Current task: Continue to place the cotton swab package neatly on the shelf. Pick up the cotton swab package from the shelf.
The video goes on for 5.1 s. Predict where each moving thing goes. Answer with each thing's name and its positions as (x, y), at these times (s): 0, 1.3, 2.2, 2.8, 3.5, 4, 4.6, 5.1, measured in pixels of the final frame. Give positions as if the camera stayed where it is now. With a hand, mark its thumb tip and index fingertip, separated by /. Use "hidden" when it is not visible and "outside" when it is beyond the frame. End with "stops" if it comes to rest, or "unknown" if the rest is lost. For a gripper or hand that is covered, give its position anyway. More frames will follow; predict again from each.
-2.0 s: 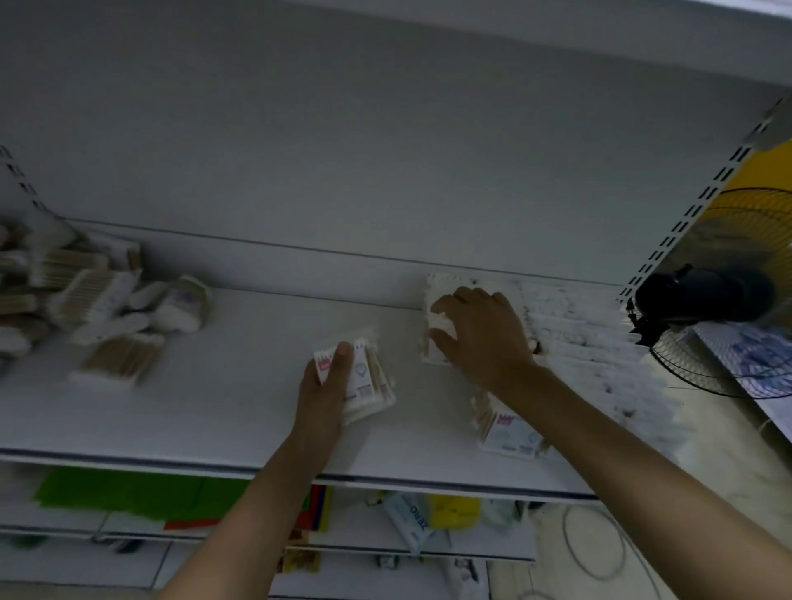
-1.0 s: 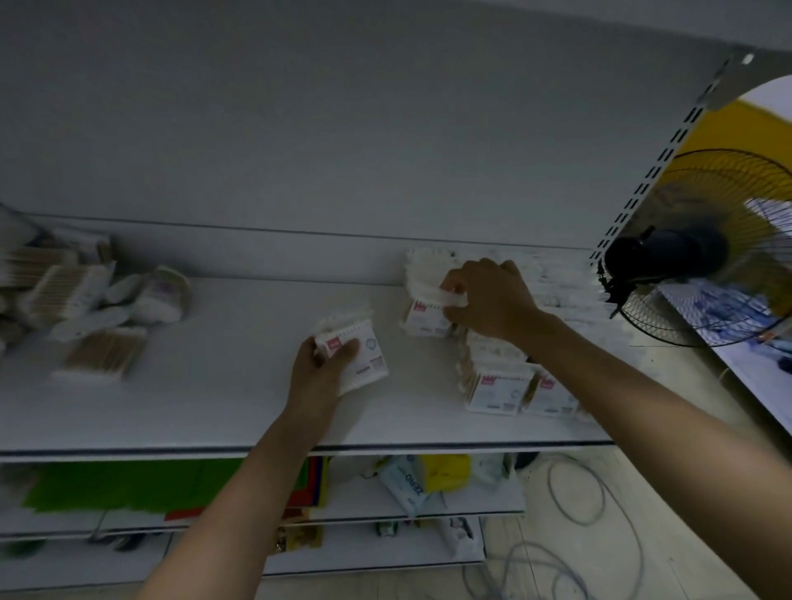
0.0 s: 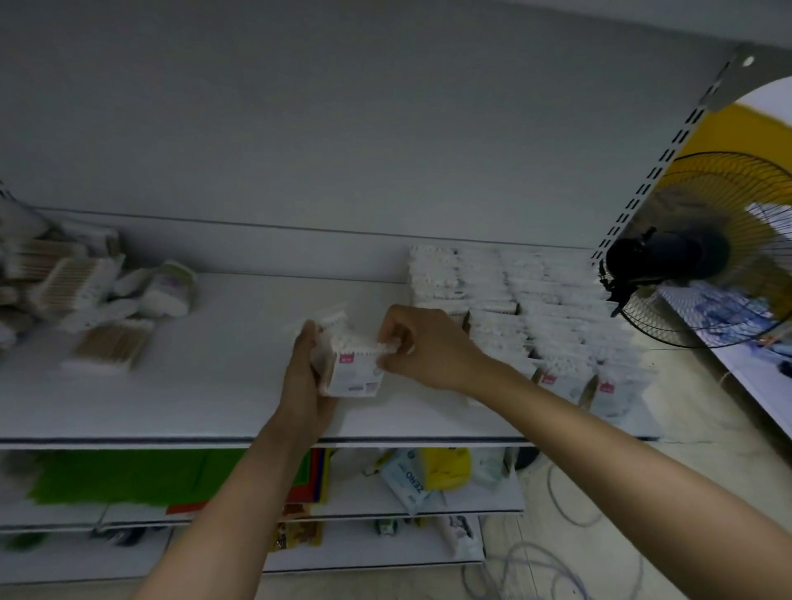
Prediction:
small bunch of cotton swab packages: (350, 364) (431, 344) (443, 341) hidden hidden hidden hidden hidden
left hand: (313, 320)/(348, 320) (432, 359)/(417, 347) (437, 341)/(425, 359) (366, 350)/(321, 275) unknown
right hand: (378, 362)/(382, 343) (499, 408)/(493, 392) (492, 384)/(496, 354) (400, 376)/(422, 317) unknown

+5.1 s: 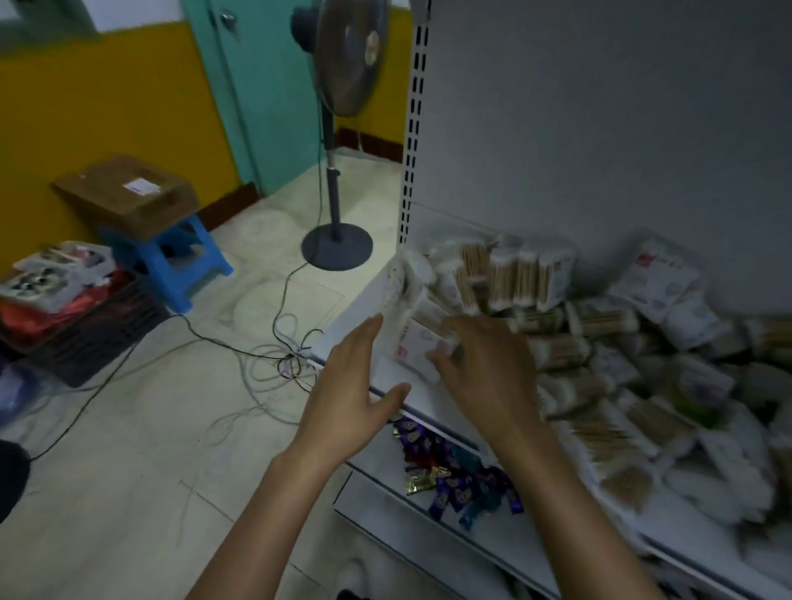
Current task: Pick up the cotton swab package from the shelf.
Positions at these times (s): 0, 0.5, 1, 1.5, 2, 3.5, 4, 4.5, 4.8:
bunch of cotton swab packages: (421, 343) (372, 354) (336, 353) (305, 338) (306, 342) (318, 289) (332, 314) (275, 298) (302, 321)
cotton swab package: hidden hidden hidden hidden hidden (370, 342) (370, 342) (347, 317) (350, 287)
left hand: (410, 384)/(382, 312) (385, 336)/(388, 329) (324, 339)/(362, 320) (306, 330)/(343, 318) (299, 331)/(332, 322) (335, 279)/(345, 279) (357, 309)/(392, 307) (285, 299)/(323, 278) (315, 360)/(354, 314)
right hand: (431, 353)/(442, 330) (384, 355)/(387, 342) (435, 344)/(442, 354) (372, 278)/(376, 293) (410, 325)/(395, 301) (372, 265)/(354, 259) (377, 259)/(380, 253) (374, 334)/(384, 323) (373, 310)/(376, 298)

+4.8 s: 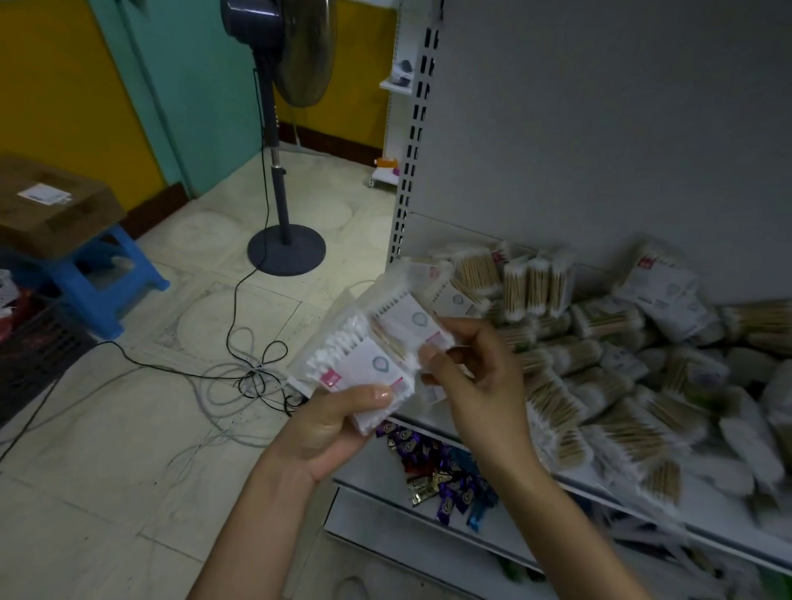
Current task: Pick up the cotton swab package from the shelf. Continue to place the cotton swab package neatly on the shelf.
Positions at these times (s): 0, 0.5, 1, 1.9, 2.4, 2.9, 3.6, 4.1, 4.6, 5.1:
bunch of cotton swab packages: (355, 367) (378, 369) (328, 376) (343, 379) (401, 388) outside hidden outside outside outside
cotton swab package: (453, 301) (453, 301) (453, 301) (449, 308) (502, 342) outside hidden outside outside outside
cotton swab package: hidden hidden (419, 396) (391, 367) (456, 366) hidden hidden outside outside outside
left hand: (396, 418)/(400, 349) (392, 352)/(413, 347) (313, 377)/(350, 344) (345, 359)/(378, 336) (354, 377)/(389, 350) outside unknown
right hand: (426, 344)/(428, 331) (390, 355)/(401, 323) (403, 439)/(407, 391) (463, 303)/(475, 280) (502, 361)/(510, 349) outside unknown

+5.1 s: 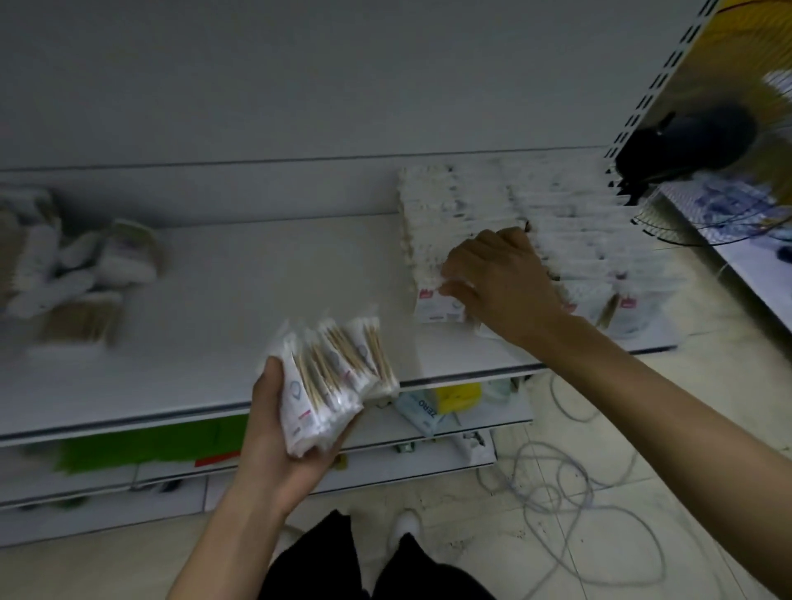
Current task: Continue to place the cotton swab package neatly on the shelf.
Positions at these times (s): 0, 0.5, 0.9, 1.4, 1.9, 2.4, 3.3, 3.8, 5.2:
bunch of cotton swab packages: (332, 381) (400, 426) (388, 403) (358, 389) (343, 377) (313, 332) (291, 313) (274, 318) (366, 214)
cotton swab package: (374, 354) (445, 394) (452, 344) (442, 314) (441, 315) (448, 316) stops
cotton swab package: hidden hidden hidden hidden (375, 347) (374, 301) (346, 193) (359, 197) (355, 185)
left hand: (280, 370)/(335, 343) (391, 463)/(412, 437) (381, 427)/(405, 398) (361, 385)/(373, 358) (333, 373)/(350, 344) (327, 307)/(319, 282) (295, 313)/(274, 285) (272, 301)/(275, 292) (300, 315)/(271, 282)
right hand: (449, 282)/(460, 276) (454, 357)/(443, 350) (471, 349)/(462, 320) (469, 306)/(471, 285) (495, 305)/(489, 301) (357, 274)/(341, 252) (321, 196)/(327, 176) (371, 191)/(371, 174) (372, 192)/(376, 174)

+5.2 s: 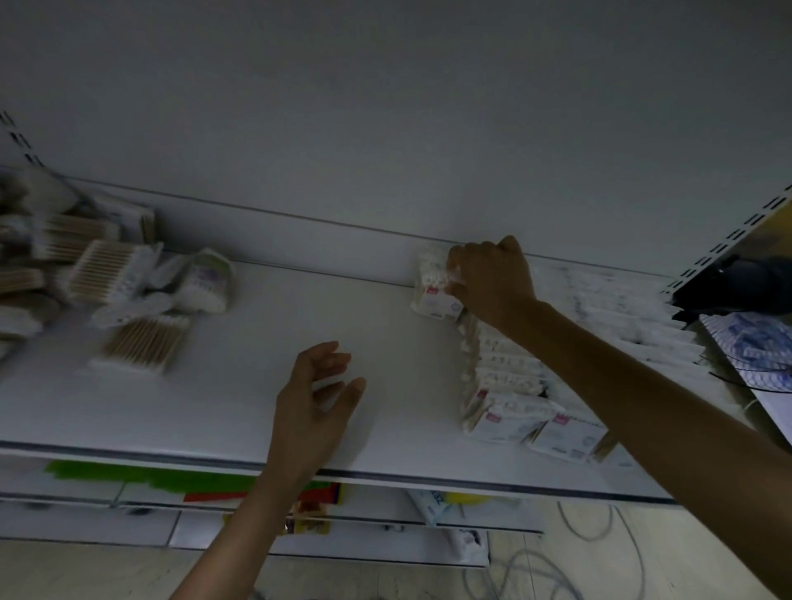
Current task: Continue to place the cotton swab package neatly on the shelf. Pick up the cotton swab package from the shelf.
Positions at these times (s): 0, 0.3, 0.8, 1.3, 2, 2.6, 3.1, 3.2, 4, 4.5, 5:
left hand: (357, 384)/(340, 346) (364, 386)/(351, 345) (316, 357)/(263, 281) unknown
right hand: (447, 276)/(454, 260) (454, 277)/(456, 267) (381, 316)/(385, 227) outside outside outside outside outside outside outside outside

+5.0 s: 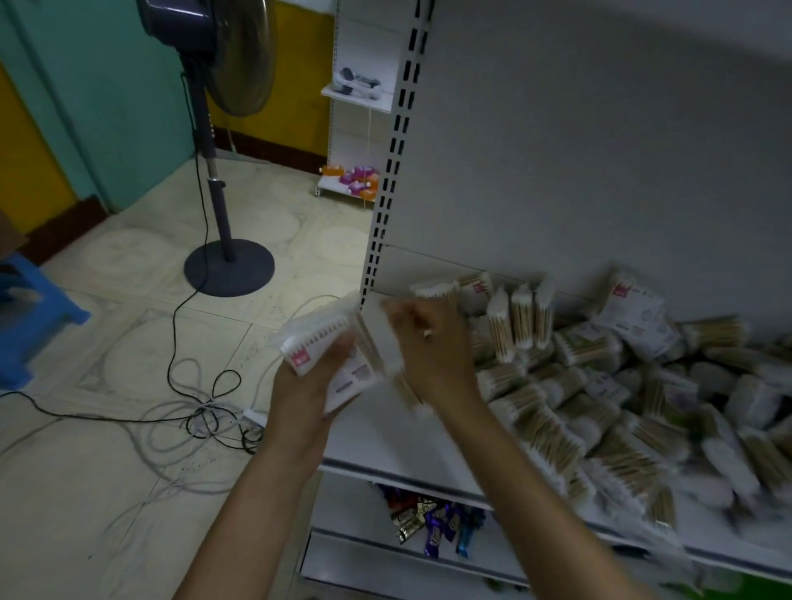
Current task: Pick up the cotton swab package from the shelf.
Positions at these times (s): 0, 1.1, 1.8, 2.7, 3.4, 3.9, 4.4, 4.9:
bunch of cotton swab packages: (329, 356) (379, 385) (331, 415) (375, 405) (431, 389) (388, 372) (375, 380) (444, 414)
cotton swab package: (543, 314) (497, 304) (362, 393) hidden hidden hidden hidden hidden
cotton swab package: (412, 396) (412, 396) (412, 377) (414, 368) hidden hidden hidden hidden
cotton swab package: hidden hidden (555, 325) (555, 325) (536, 311) (536, 330) (493, 373) (489, 398)
left hand: (369, 349)/(355, 322) (377, 393)/(403, 370) (315, 405)/(349, 370) (351, 389)/(404, 372) (402, 393)/(435, 364) (366, 343)/(418, 334) (351, 362)/(405, 371) (431, 388)/(478, 387)
right hand: (391, 301)/(383, 305) (531, 286)/(522, 284) (393, 426)/(400, 397) (422, 390)/(416, 371) (537, 292)/(548, 283) (553, 311)/(556, 313) (499, 358)/(492, 362) (519, 379)/(483, 389)

